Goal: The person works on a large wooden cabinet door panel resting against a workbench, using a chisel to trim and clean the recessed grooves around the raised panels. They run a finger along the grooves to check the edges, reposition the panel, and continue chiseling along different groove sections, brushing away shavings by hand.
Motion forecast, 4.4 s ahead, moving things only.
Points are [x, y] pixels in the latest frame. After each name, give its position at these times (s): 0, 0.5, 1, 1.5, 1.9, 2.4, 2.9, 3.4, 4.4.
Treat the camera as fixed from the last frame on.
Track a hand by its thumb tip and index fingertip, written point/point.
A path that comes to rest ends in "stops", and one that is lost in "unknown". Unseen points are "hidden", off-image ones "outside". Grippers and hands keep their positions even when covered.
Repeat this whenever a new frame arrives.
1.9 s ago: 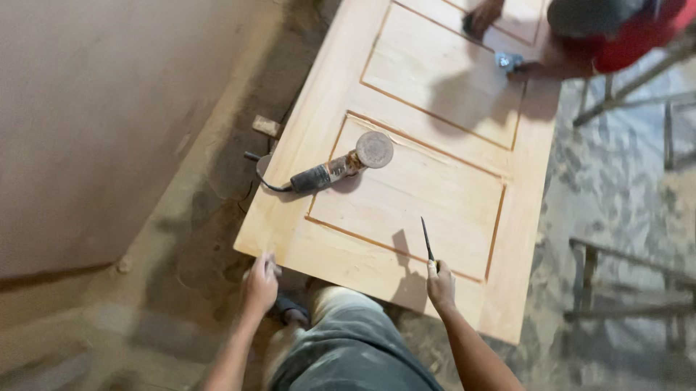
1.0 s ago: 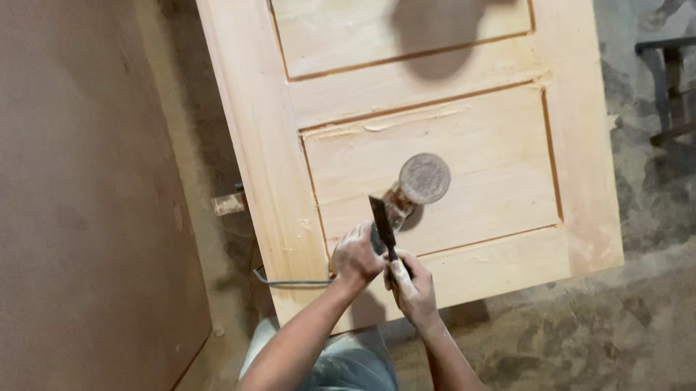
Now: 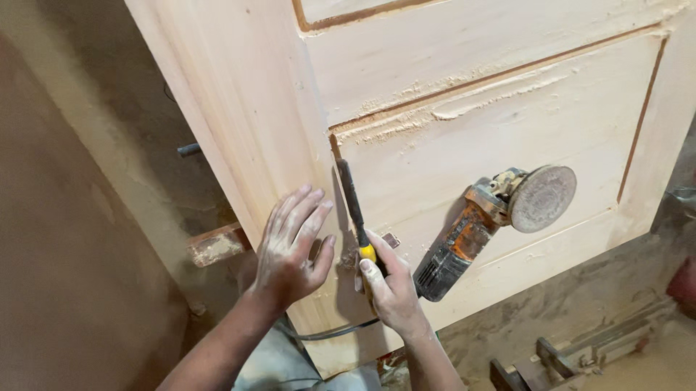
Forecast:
chisel with yellow and black handle: [362, 236] [360, 228] [364, 228] [386, 227] [405, 185] [441, 194] [407, 178] [357, 225] [357, 209]
left hand: [328, 239]/[324, 204] [354, 230]/[340, 186] [357, 233]/[341, 186] [348, 231]/[335, 186] [329, 176]/[326, 134] [324, 167]/[322, 136] [329, 169]/[326, 130] [308, 178]/[306, 146] [313, 173]/[303, 135]
right hand: [364, 261]/[362, 230] [365, 257]/[364, 222] [368, 257]/[369, 223] [383, 249]/[391, 214] [402, 209]/[412, 178] [437, 229]/[441, 204] [402, 204]/[408, 185] [360, 250]/[358, 212] [361, 237]/[359, 201]

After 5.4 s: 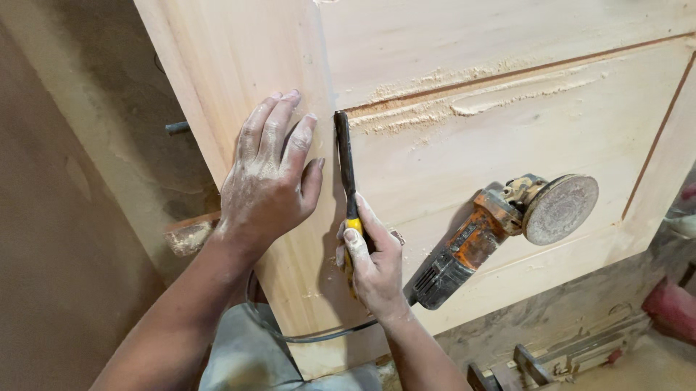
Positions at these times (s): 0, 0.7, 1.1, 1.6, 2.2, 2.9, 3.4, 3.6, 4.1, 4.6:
chisel with yellow and black handle: [351, 206] [360, 204] [350, 203] [359, 221] [366, 207] [350, 210] [370, 202] [365, 197] [364, 224] [409, 219]
left hand: [314, 162]/[307, 117] [313, 164]/[308, 117] [312, 161]/[305, 113] [319, 159]/[310, 111] [320, 166]/[312, 117] [317, 162]/[310, 117] [318, 163]/[312, 117] [317, 162]/[309, 115] [316, 157]/[320, 117] [320, 159]/[322, 127]
right hand: [348, 232]/[355, 194] [358, 227]/[360, 188] [348, 228]/[351, 190] [358, 243]/[362, 202] [367, 228]/[368, 190] [348, 232]/[354, 195] [373, 224]/[372, 190] [364, 217]/[362, 181] [362, 247]/[364, 210] [405, 243]/[400, 222]

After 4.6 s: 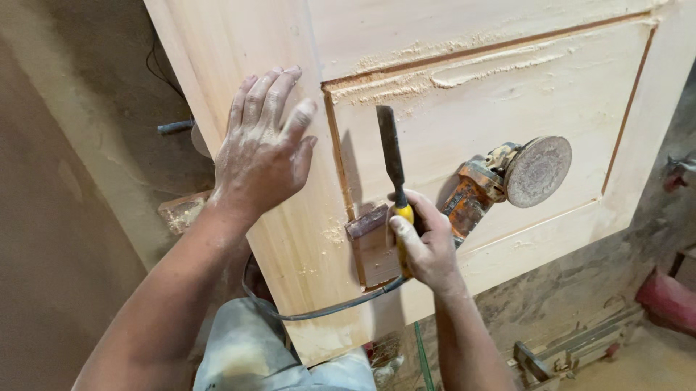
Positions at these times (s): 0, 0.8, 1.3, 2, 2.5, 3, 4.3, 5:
chisel with yellow and black handle: [399, 194] [421, 121] [421, 120] [419, 138] [411, 157] [357, 191] stops
left hand: [311, 138]/[311, 106] [291, 118]/[277, 83] [295, 122]/[284, 86] [293, 125]/[286, 85] [300, 128]/[295, 91] [300, 129]/[293, 92] [319, 125]/[327, 102] [317, 130]/[312, 93]
right hand: [396, 218]/[390, 199] [421, 132]/[438, 137] [422, 132]/[442, 137] [422, 146]/[438, 150] [403, 168]/[414, 164] [354, 210]/[362, 168] [349, 207]/[353, 174] [348, 207]/[354, 172]

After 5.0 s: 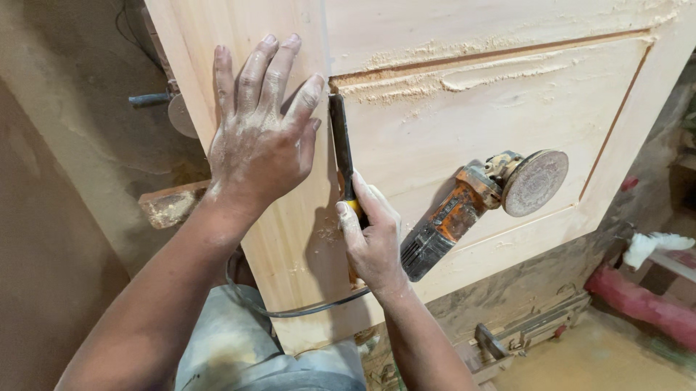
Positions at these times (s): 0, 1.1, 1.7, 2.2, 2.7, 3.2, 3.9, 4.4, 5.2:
chisel with yellow and black handle: [349, 188] [362, 197] [346, 192] [348, 184] [350, 176] [349, 177] [343, 182] [346, 174] [402, 199]
left hand: [315, 123]/[314, 84] [313, 125]/[310, 87] [307, 125]/[309, 80] [310, 127]/[299, 73] [312, 127]/[301, 73] [314, 127]/[300, 70] [313, 126]/[299, 73] [313, 127]/[301, 72] [325, 87]/[338, 74]
right hand: [343, 206]/[351, 170] [360, 214]/[364, 176] [344, 211]/[351, 177] [342, 197]/[350, 158] [347, 195]/[354, 155] [344, 190]/[351, 153] [337, 192]/[349, 159] [339, 183]/[347, 147] [398, 210]/[398, 193]

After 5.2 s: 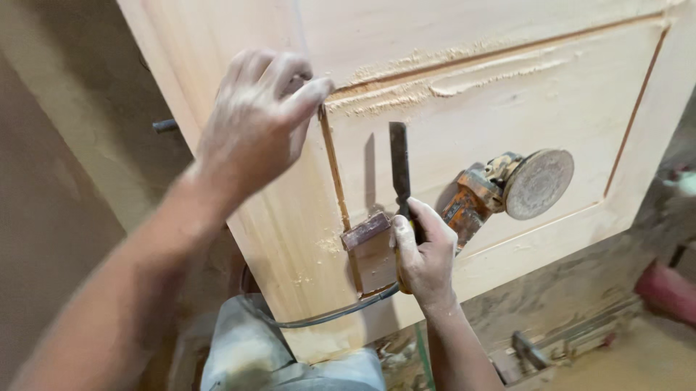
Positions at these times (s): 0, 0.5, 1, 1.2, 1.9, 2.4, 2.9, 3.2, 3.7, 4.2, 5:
chisel with yellow and black handle: [403, 206] [397, 215] [370, 222] [352, 218] [349, 202] [346, 187] [352, 195] [353, 194] [351, 184] [341, 184] [453, 121]
left hand: [315, 103]/[327, 90] [308, 102]/[303, 101] [301, 105]/[293, 102] [311, 96]/[308, 93] [244, 91]/[219, 47] [255, 95]/[241, 63] [265, 93]/[248, 62] [264, 95]/[249, 62] [264, 97]/[251, 66] [264, 94]/[250, 65] [275, 73]/outside
right hand: [399, 218]/[399, 201] [386, 225]/[389, 207] [369, 240]/[366, 204] [354, 241]/[350, 201] [354, 216]/[350, 179] [351, 206]/[349, 172] [358, 209]/[354, 174] [360, 211]/[355, 176] [356, 205]/[354, 169] [343, 200]/[346, 169] [383, 196]/[374, 173]

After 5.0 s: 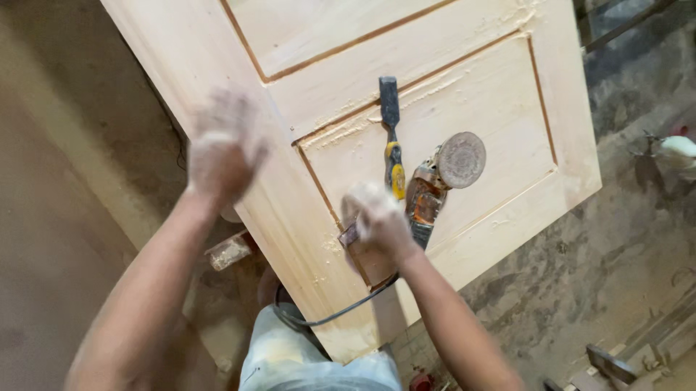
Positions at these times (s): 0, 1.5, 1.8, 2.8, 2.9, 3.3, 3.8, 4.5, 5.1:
small folded piece of brown sandpaper: [349, 236] [308, 165] [301, 162] [304, 164] [298, 161] [304, 175] [298, 161] [299, 162] [310, 179]
left hand: [268, 138]/[243, 94] [198, 90]/[151, 46] [207, 93]/[160, 51] [219, 88]/[174, 58] [217, 88]/[170, 56] [215, 91]/[165, 51] [211, 84]/[164, 53] [213, 87]/[165, 56] [208, 91]/[156, 44]
right hand: [365, 205]/[353, 188] [311, 173]/[312, 162] [301, 165]/[303, 156] [311, 174]/[305, 162] [310, 172]/[304, 160] [308, 174]/[303, 160] [305, 170]/[301, 158] [306, 172]/[300, 156] [307, 184]/[311, 174]

